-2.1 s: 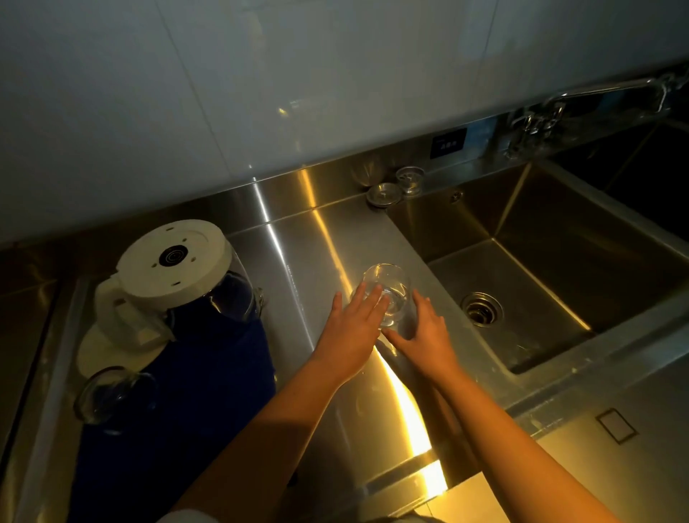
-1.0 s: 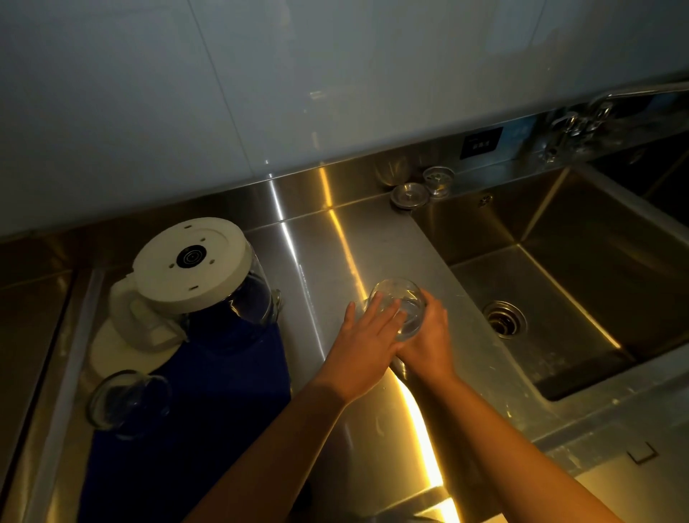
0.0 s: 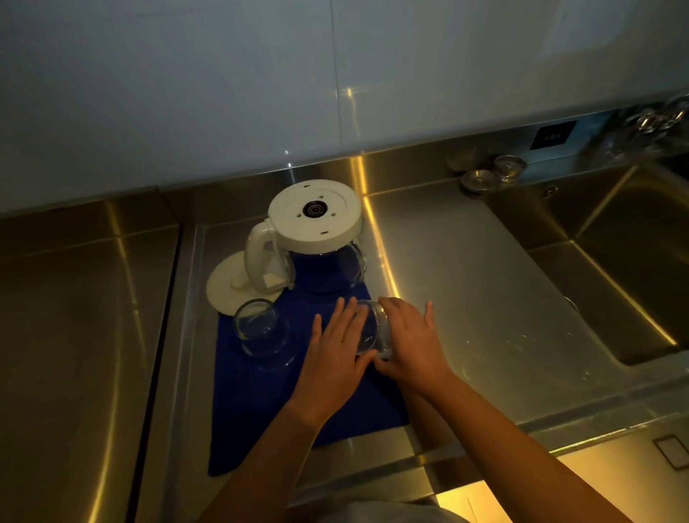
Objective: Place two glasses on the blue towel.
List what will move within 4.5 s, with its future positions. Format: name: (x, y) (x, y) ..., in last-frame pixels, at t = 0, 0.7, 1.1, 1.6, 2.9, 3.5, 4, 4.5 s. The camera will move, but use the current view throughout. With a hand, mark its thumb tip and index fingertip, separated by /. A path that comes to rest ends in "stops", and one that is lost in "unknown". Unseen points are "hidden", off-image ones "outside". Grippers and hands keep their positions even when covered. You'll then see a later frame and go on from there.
wide clear drinking glass: (371, 329) (357, 338) (365, 337) (366, 343) (350, 336) (349, 337) (343, 323) (342, 327)
left hand: (375, 348)/(364, 302) (342, 372)/(337, 315) (351, 374)/(344, 315) (351, 383)/(342, 319) (353, 360)/(319, 309) (341, 373)/(324, 327) (335, 354)/(320, 313) (333, 364)/(314, 322)
right hand: (368, 356)/(378, 303) (357, 369)/(354, 305) (363, 370)/(357, 303) (379, 388)/(359, 319) (343, 360)/(360, 292) (338, 368)/(357, 311) (332, 354)/(349, 300) (340, 357)/(363, 300)

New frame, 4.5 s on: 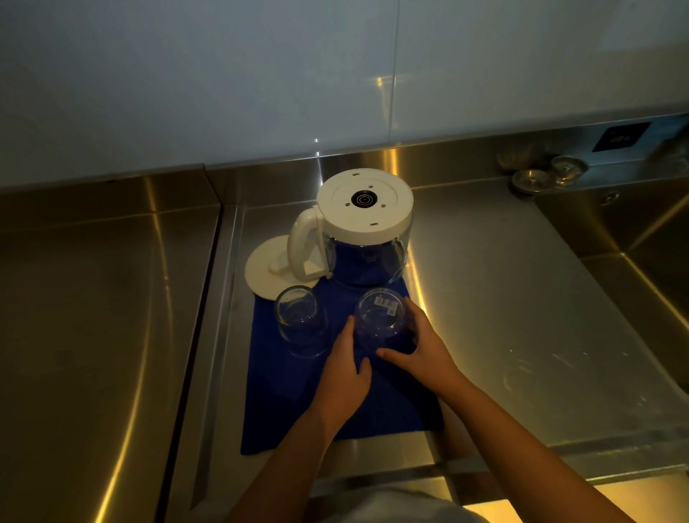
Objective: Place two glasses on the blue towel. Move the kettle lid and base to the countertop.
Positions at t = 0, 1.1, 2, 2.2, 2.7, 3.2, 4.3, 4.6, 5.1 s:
left hand: (367, 357)/(351, 312) (361, 454)/(345, 422) (213, 508)/(212, 448) (201, 459)/(199, 406) (235, 383)/(235, 339) (222, 365)/(219, 319) (243, 355)/(249, 312) (239, 337)/(246, 295) (243, 344)/(249, 303)
right hand: (376, 351)/(403, 296) (387, 438)/(387, 385) (222, 508)/(237, 439) (214, 465)/(224, 404) (249, 387)/(259, 338) (236, 379)/(255, 332) (248, 345)/(265, 302) (252, 364)/(268, 320) (246, 351)/(263, 308)

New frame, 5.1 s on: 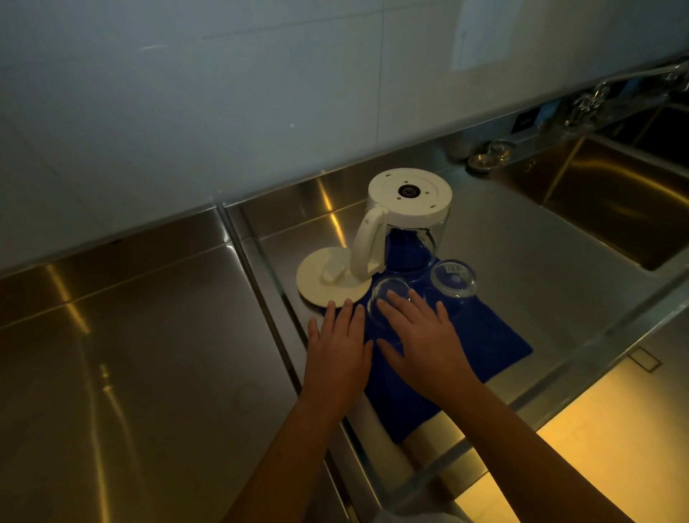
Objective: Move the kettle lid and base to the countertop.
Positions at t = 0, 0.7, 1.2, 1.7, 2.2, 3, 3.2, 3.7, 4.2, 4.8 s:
round white kettle lid: (334, 276) (334, 276) (334, 276) (334, 276) (332, 279) (324, 282) (308, 290) (261, 344) (218, 417) (222, 427)
left hand: (367, 339)/(356, 303) (342, 313)/(327, 278) (332, 308)/(323, 283) (333, 281)/(328, 255) (337, 285)/(331, 264) (327, 288)/(324, 273) (312, 300)/(310, 281) (263, 350)/(253, 330) (216, 426)/(204, 404) (227, 446)/(216, 422)
right hand: (380, 341)/(381, 298) (365, 345)/(362, 300) (358, 314)/(353, 272) (343, 300)/(339, 262) (349, 303)/(347, 267) (356, 310)/(353, 273) (346, 316)/(343, 278) (304, 377)/(294, 334) (259, 436)/(242, 390) (250, 433)/(232, 390)

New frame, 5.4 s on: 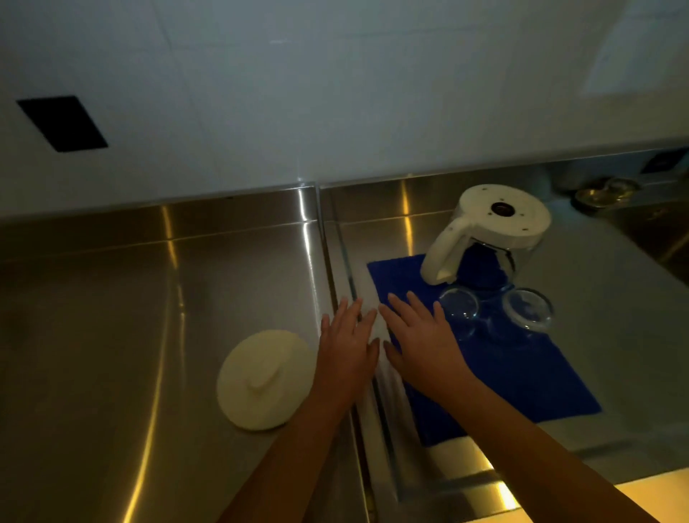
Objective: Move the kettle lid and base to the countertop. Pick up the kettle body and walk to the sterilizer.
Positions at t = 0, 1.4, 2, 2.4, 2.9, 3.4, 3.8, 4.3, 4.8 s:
glass kettle with white handle: (492, 237) (492, 233) (505, 228) (463, 215) (408, 225) (421, 237) (418, 236) (416, 239) (420, 229)
left hand: (375, 342)/(371, 312) (444, 259)/(445, 245) (465, 236)/(465, 221) (439, 210)/(447, 185) (409, 243)/(419, 210) (434, 245)/(432, 220) (403, 243)/(407, 208) (379, 242)/(377, 227) (402, 220)/(408, 209)
right hand: (385, 355)/(383, 310) (461, 273)/(443, 233) (480, 247)/(459, 211) (460, 231)/(448, 181) (428, 236)/(422, 207) (448, 235)/(443, 220) (423, 255)/(422, 213) (415, 265)/(406, 217) (445, 230)/(448, 183)

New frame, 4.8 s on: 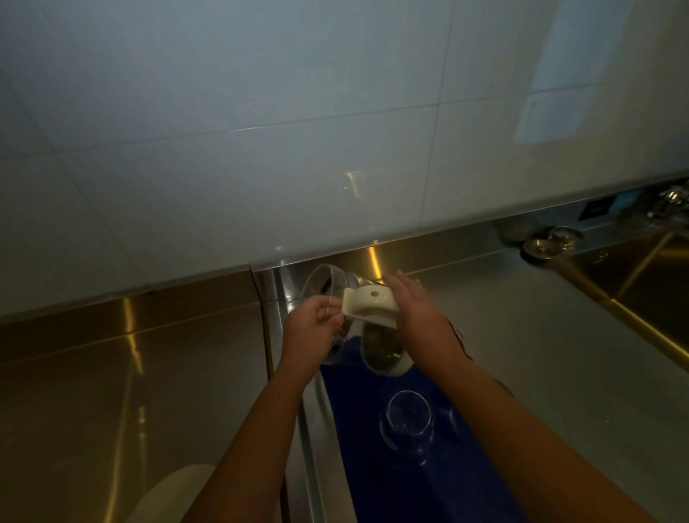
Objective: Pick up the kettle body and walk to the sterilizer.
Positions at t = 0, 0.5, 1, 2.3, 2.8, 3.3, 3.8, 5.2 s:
round white kettle lid: (178, 500) (178, 500) (178, 500) (178, 500) outside outside outside hidden
glass kettle with white handle: (361, 321) (274, 327) (241, 381) (250, 426) (268, 414) (268, 408) (215, 444) hidden
left hand: (339, 315)/(343, 305) (292, 333)/(296, 318) (285, 381)/(287, 359) (170, 508)/(157, 464) outside/(177, 488) outside/(179, 493) outside unknown
right hand: (389, 320)/(386, 268) (331, 357)/(331, 328) (297, 409)/(308, 381) (315, 454)/(319, 422) (327, 451)/(333, 418) (326, 446)/(332, 406) (290, 462)/(289, 414) unknown

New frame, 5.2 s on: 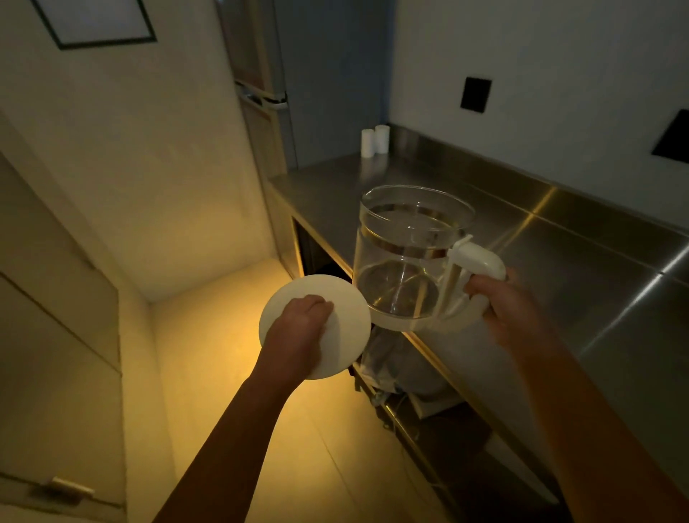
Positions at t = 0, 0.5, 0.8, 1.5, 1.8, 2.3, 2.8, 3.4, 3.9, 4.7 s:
round white kettle lid: (314, 327) (291, 244) (279, 216) (247, 176) (258, 174) (276, 173) (288, 177) (288, 177) (285, 170) (278, 161)
glass kettle with white handle: (410, 259) (354, 196) (335, 168) (297, 146) (303, 144) (311, 142) (319, 141) (320, 142) (320, 141) (304, 127)
left hand: (324, 332)/(330, 292) (301, 250)/(304, 225) (290, 219)/(291, 201) (251, 180)/(261, 172) (259, 180)/(271, 171) (278, 177)/(289, 170) (289, 176)/(301, 172) (292, 175)/(303, 171) (292, 165)/(301, 159) (282, 155)/(291, 146)
right hand: (462, 284)/(468, 258) (388, 204)/(395, 188) (363, 178)/(369, 164) (310, 157)/(323, 147) (312, 156)/(326, 147) (319, 154)/(330, 148) (324, 156)/(336, 150) (327, 156)/(337, 151) (321, 156)/(340, 153) (290, 153)/(302, 143)

